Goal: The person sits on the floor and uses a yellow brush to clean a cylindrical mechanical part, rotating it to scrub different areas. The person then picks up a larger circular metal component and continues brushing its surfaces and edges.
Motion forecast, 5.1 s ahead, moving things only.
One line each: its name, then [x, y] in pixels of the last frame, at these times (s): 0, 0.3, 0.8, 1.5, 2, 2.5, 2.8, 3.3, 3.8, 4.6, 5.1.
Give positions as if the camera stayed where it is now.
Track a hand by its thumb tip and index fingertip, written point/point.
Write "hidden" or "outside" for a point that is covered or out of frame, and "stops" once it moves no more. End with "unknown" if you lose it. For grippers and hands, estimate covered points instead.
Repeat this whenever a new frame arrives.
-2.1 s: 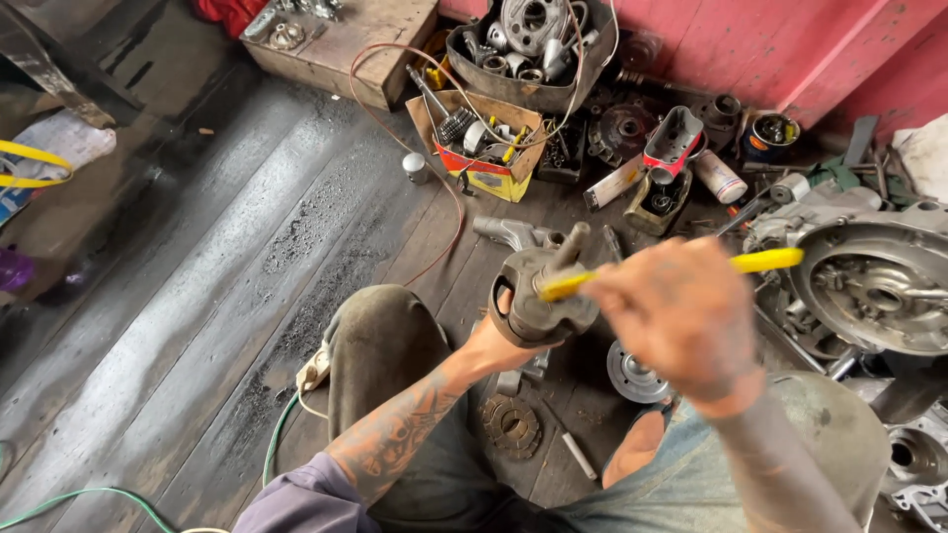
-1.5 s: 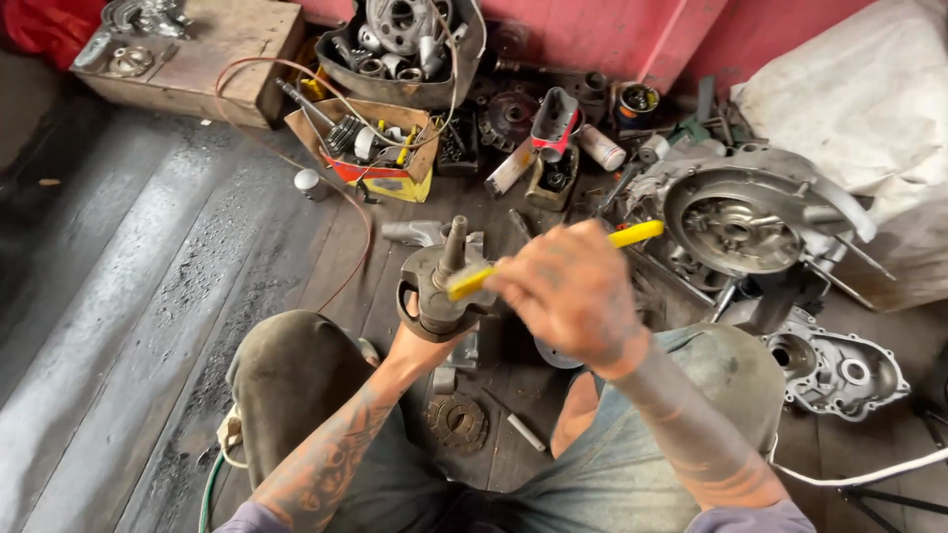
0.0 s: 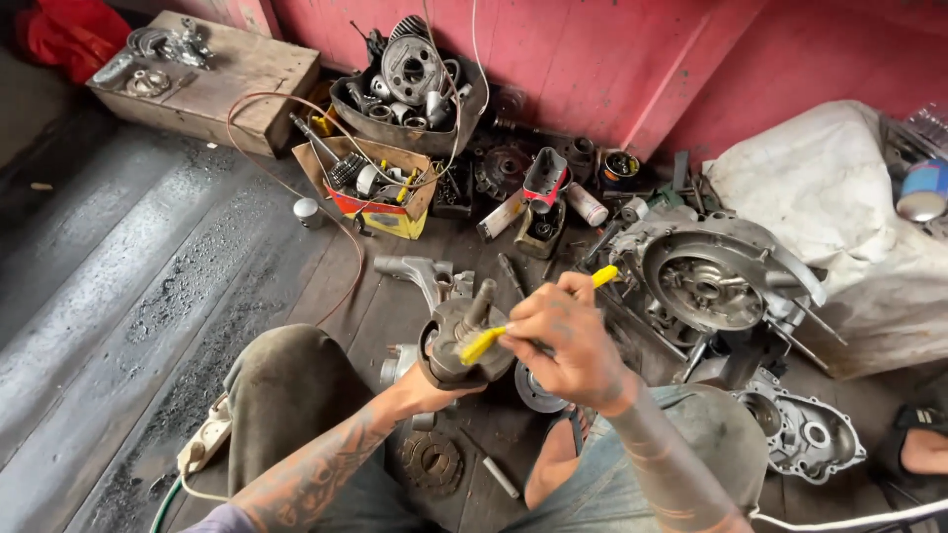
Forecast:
yellow-handled brush: [536, 314] [550, 279] [554, 300] [568, 286] [564, 301] [552, 322] [544, 331] [584, 302] [569, 308] [558, 332] [547, 338]
metal crankshaft with connecting rod: [465, 342] [469, 328] [467, 339] [470, 350] [459, 363] [468, 373] [468, 378] [466, 369] [467, 370] [459, 367] [453, 370]
left hand: [488, 377]/[484, 312] [508, 374]/[479, 388] [501, 360]/[498, 280] [503, 380]/[493, 320] [503, 379]/[496, 309] [511, 389]/[520, 341] [500, 402]/[529, 365] [484, 397]/[499, 346] [489, 399]/[508, 357] [491, 375]/[510, 336] [490, 379]/[507, 344]
right hand: [510, 328]/[519, 330] [513, 294]/[527, 293] [524, 304]/[536, 307] [531, 323]/[539, 318] [529, 322]/[533, 318] [541, 337]/[545, 330] [541, 337]/[538, 339] [555, 320]/[559, 314] [531, 353]/[538, 350] [522, 355]/[527, 356] [518, 360]/[523, 358]

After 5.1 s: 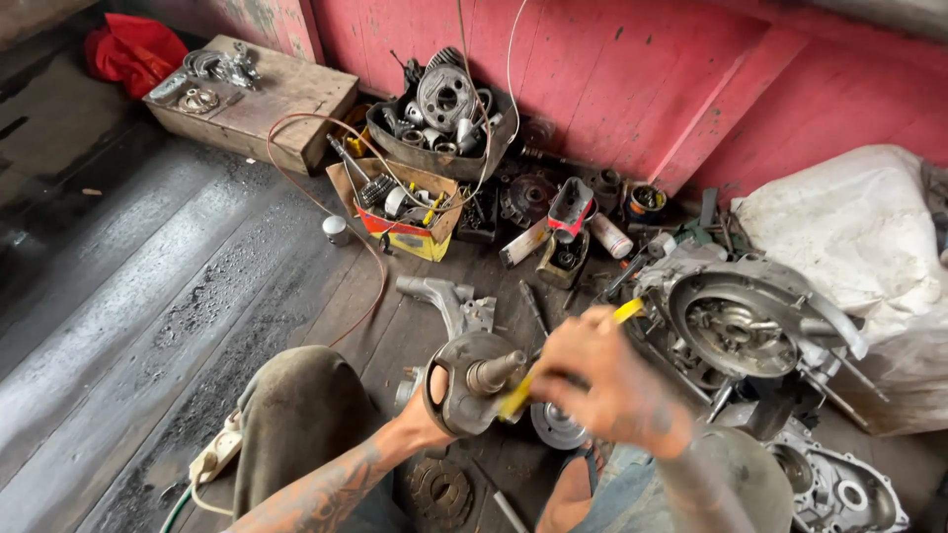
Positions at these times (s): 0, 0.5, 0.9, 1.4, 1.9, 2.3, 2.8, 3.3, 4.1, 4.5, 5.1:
yellow-handled brush: [570, 357] [563, 362] [586, 322] [585, 326] [582, 325] [562, 350] [579, 332] [557, 362] [571, 329] [555, 335] [554, 335]
metal crankshaft with connecting rod: [476, 382] [465, 375] [464, 365] [475, 373] [472, 371] [458, 360] [449, 349] [460, 366] [483, 396] stops
left hand: [511, 394]/[532, 359] [500, 384]/[510, 329] [504, 363]/[520, 330] [524, 368]/[513, 354] [509, 383]/[518, 330] [483, 392]/[477, 350] [483, 366]/[468, 367] [497, 359]/[491, 357] [507, 423]/[510, 366] [501, 422]/[505, 373] [496, 428]/[503, 386]
right hand: [540, 377]/[546, 375] [535, 378]/[540, 375] [536, 360]/[542, 360] [538, 368]/[539, 364] [541, 360]/[543, 356] [530, 375]/[538, 370] [548, 355]/[550, 349] [516, 369]/[526, 374] [518, 351]/[530, 351] [509, 351]/[524, 353] [508, 351]/[523, 351]

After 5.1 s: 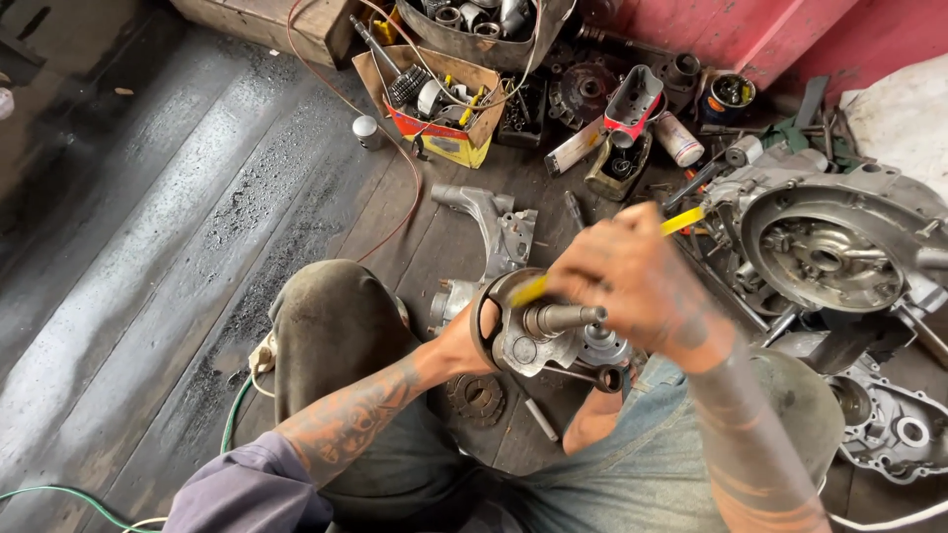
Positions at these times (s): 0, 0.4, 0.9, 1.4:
yellow-handled brush: [606, 256] [624, 233] [602, 256] [596, 278]
metal crankshaft with connecting rod: [527, 321] [530, 326] [524, 335] [536, 340]
left hand: [535, 349]/[545, 308] [539, 355]/[553, 317] [561, 368]/[579, 324] [561, 365]/[586, 321]
right hand: [551, 272]/[569, 273] [554, 268]/[571, 267] [544, 283]/[564, 284] [559, 296]/[565, 296]

